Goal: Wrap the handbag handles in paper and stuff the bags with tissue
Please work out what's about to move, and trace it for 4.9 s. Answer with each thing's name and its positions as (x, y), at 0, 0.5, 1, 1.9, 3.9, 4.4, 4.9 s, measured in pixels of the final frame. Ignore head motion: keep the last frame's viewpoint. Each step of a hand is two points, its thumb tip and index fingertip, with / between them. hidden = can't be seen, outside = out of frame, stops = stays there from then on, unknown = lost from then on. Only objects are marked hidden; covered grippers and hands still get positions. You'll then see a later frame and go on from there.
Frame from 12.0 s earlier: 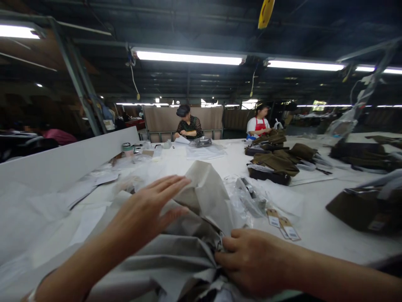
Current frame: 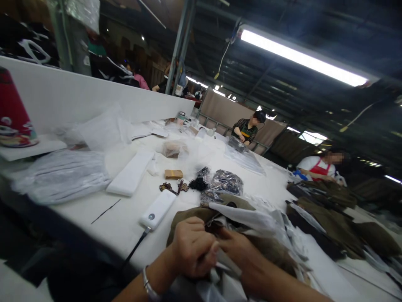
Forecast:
grey-white tissue paper: (225, 262) (219, 258) (216, 245) (211, 226) hidden hidden hidden
olive handbag with white-wrapped handles: (232, 247) (211, 242) (219, 241) (215, 235) (218, 233) (218, 236) (207, 229)
left hand: (213, 246)/(209, 258) (211, 234)/(207, 237) (212, 224)/(213, 224) (203, 222)/(202, 228) (244, 270)/(221, 275) (240, 258)/(222, 265) (220, 230)/(214, 245)
right hand: (211, 262)/(210, 265) (205, 250)/(202, 247) unknown

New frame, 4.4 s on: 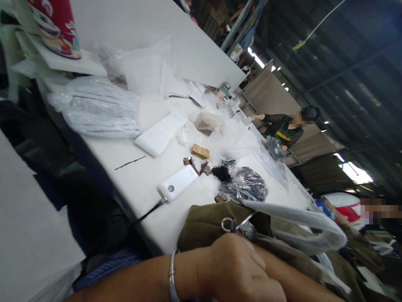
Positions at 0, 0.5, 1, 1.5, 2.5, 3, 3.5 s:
grey-white tissue paper: hidden hidden outside outside outside (305, 286) (292, 288)
olive handbag with white-wrapped handles: (242, 247) (246, 247) outside (276, 291) outside (274, 291) (276, 291)
left hand: outside/(254, 301) (280, 273)/(258, 280) outside outside/(336, 251) (306, 289)/(345, 278) (290, 286)/(313, 277) (272, 299)/outside
right hand: (241, 262)/(245, 278) (238, 245)/(232, 247) outside outside/(298, 269) outside/(348, 287) (288, 284)/(290, 273) (300, 294)/(296, 278)

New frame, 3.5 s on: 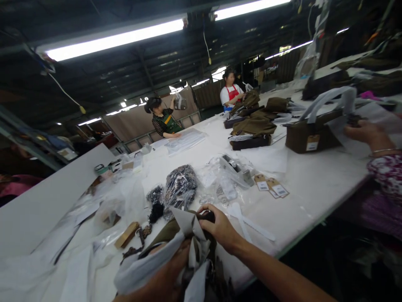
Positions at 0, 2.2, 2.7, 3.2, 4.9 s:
grey-white tissue paper: (190, 235) hidden hidden (159, 251) hidden
olive handbag with white-wrapped handles: (176, 264) (182, 243) (184, 248) (174, 264) (168, 283)
right hand: (200, 224)/(199, 215) (174, 258)/(172, 251) (193, 236)/(195, 231) (194, 226)/(199, 225) (194, 232)/(192, 224)

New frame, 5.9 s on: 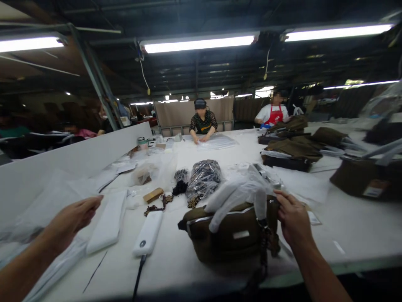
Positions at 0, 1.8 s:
olive handbag with white-wrapped handles: (229, 233) (206, 229)
left hand: (112, 195)/(109, 206) (181, 213)/(189, 201)
right hand: (272, 195)/(272, 193) (220, 221)/(224, 204)

